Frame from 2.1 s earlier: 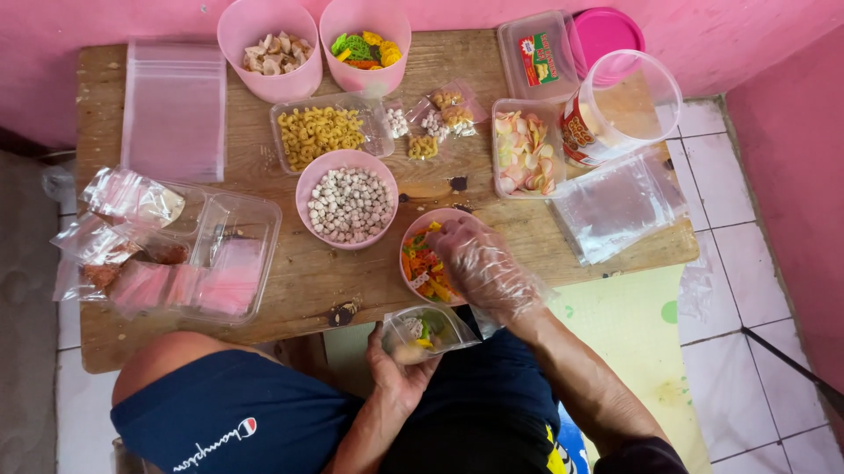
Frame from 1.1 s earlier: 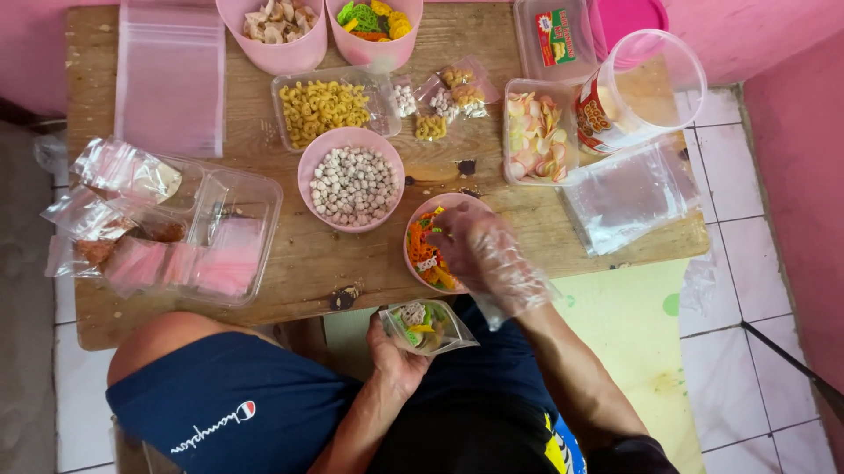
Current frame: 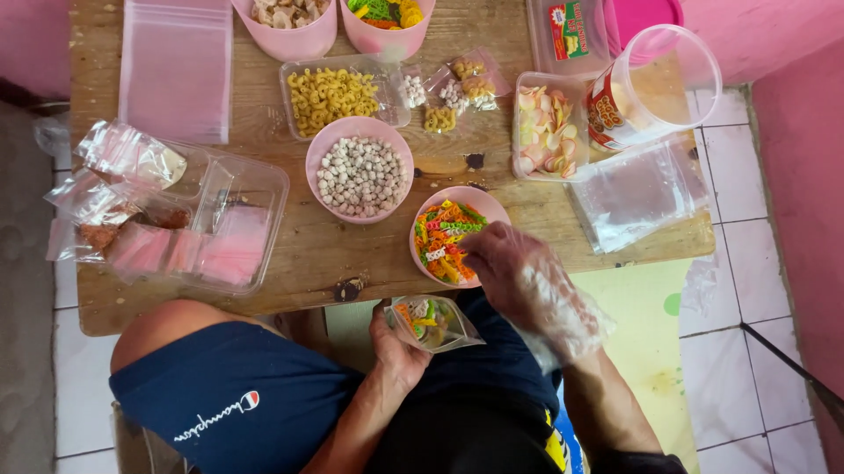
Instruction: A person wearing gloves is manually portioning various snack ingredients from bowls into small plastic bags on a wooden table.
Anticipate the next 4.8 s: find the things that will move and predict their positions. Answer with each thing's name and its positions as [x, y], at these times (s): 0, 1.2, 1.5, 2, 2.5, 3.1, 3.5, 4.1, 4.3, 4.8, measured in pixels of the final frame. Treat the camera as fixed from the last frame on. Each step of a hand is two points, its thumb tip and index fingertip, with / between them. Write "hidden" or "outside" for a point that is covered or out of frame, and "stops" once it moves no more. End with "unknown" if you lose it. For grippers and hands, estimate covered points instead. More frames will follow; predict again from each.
pink bowl of multicolored lattice crackers: [460, 236] [460, 236] [460, 236] [460, 236] [460, 236] [460, 236] [460, 236] [489, 152] [515, 1] outside
right hand: [462, 261]/[460, 260] [458, 254]/[453, 250] [458, 233]/[450, 230] [441, 319]/[421, 292] [443, 269]/[450, 252] [462, 332]/[452, 323] [501, 311]/[487, 280] [512, 205]/[508, 197] [512, 64]/[517, 70] [490, 50]/[506, 23]

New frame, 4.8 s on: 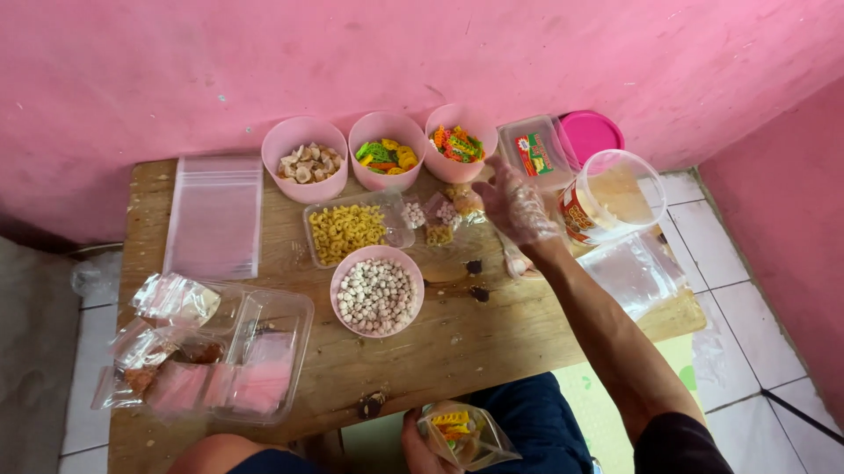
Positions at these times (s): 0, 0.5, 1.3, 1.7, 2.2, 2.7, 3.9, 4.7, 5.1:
clear zip bag of mixed snacks: [462, 435] [450, 428] [439, 429] [441, 432] stops
clear rectangular tub of pale round crackers: [520, 254] [530, 254] [471, 335] [462, 340] stops
left hand: [415, 404]/[438, 398] [408, 410]/[445, 405] [396, 415]/[433, 402] [404, 412]/[437, 404] [405, 410]/[438, 404] [405, 410]/[437, 406] [406, 412]/[441, 405] [399, 415]/[439, 401] [399, 416]/[438, 403]
right hand: [473, 187]/[483, 166] [518, 299]/[519, 300] [450, 357]/[443, 300] [452, 348]/[453, 324] [447, 381]/[454, 318] [501, 345]/[483, 342] [469, 328]/[468, 322] [491, 416]/[489, 415] [454, 327]/[455, 318]

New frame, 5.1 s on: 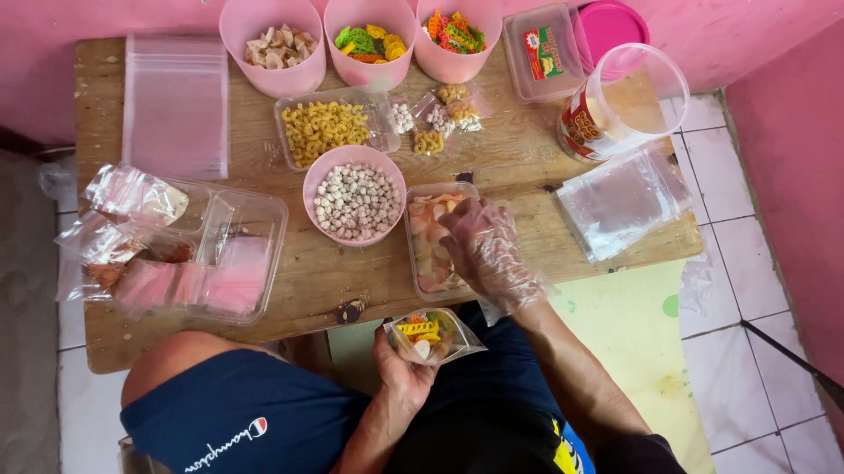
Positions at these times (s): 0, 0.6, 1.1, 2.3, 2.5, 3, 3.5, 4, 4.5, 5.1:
right hand: [441, 234]/[442, 224] [461, 253]/[461, 251] [441, 248]/[438, 242] [447, 221]/[454, 212] [427, 205]/[444, 209] [462, 265]/[464, 266] [455, 236]/[460, 234] [438, 236]/[442, 234] [420, 245]/[434, 248] [453, 338]/[466, 331]

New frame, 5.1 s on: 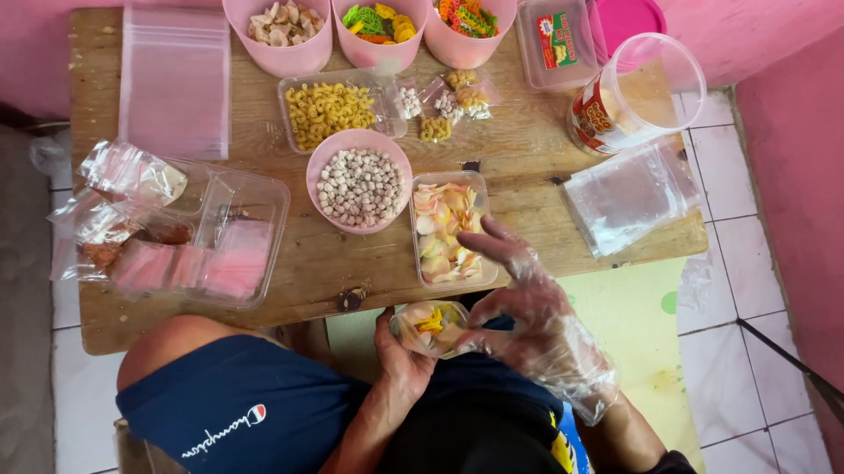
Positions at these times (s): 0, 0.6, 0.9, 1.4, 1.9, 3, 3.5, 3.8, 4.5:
right hand: [462, 332]/[475, 325] [446, 241]/[457, 247] [470, 237]/[474, 241] [462, 299]/[466, 294] [454, 236]/[458, 233] [456, 290]/[459, 288] [430, 196]/[434, 174] [456, 221]/[460, 227] [452, 200]/[457, 203]

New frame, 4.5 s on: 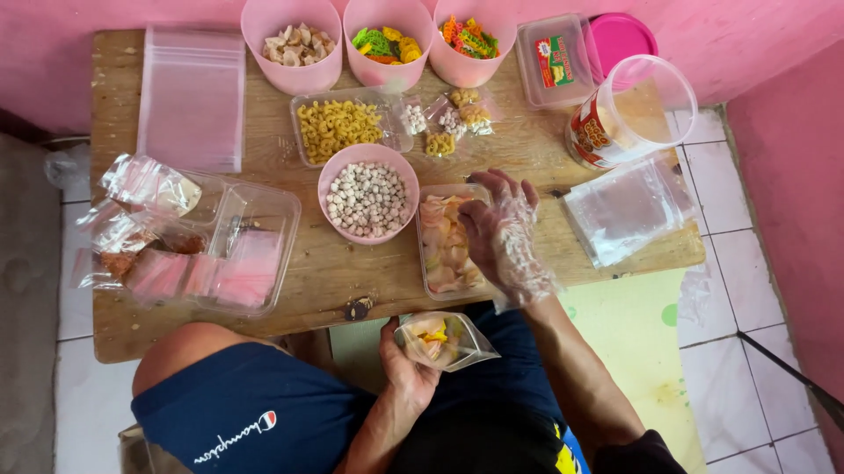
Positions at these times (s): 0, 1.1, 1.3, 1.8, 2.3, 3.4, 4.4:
right hand: [459, 212]/[463, 215] [466, 335]/[449, 329] [459, 257]/[458, 250] [455, 206]/[458, 205] [480, 317]/[474, 313] [454, 211]/[448, 219] [474, 303]/[477, 282]

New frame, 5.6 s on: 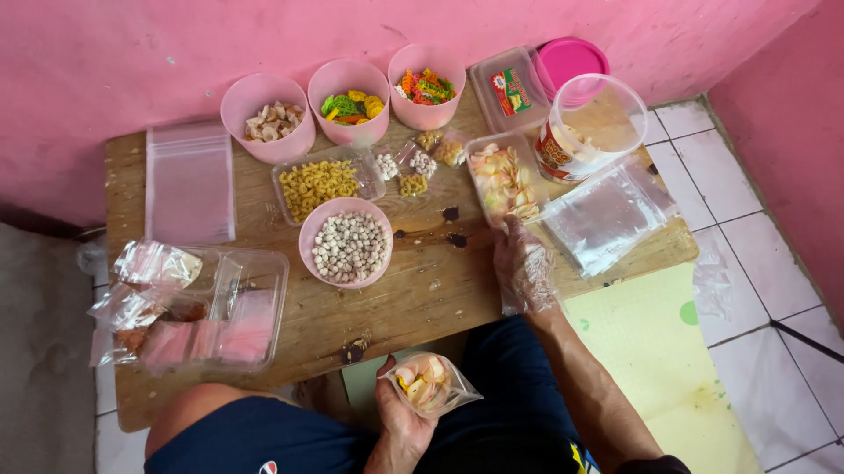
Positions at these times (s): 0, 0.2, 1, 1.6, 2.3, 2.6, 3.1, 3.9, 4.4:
clear zip bag of mixed snacks: [427, 383] [430, 388] [429, 308] [422, 297] [415, 296] [412, 287] [414, 288] [408, 295] [406, 312]
small packet of yellow macaroni: [413, 184] [413, 184] [413, 184] [413, 184] [411, 184] [452, 195] hidden hidden hidden
left hand: [392, 358]/[422, 357] [393, 358]/[426, 359] [379, 313]/[405, 304] [440, 334]/[384, 296] [438, 320]/[379, 289] [438, 316]/[381, 290] [439, 314]/[388, 287] [438, 315]/[381, 280] [440, 318]/[387, 285]
right hand: [497, 227]/[505, 218] [481, 247]/[507, 214] [424, 343]/[423, 286] [444, 327]/[399, 282] [424, 195]/[421, 186] [448, 201]/[467, 193] [423, 275]/[412, 291] [388, 313]/[418, 311] [376, 330]/[408, 318]

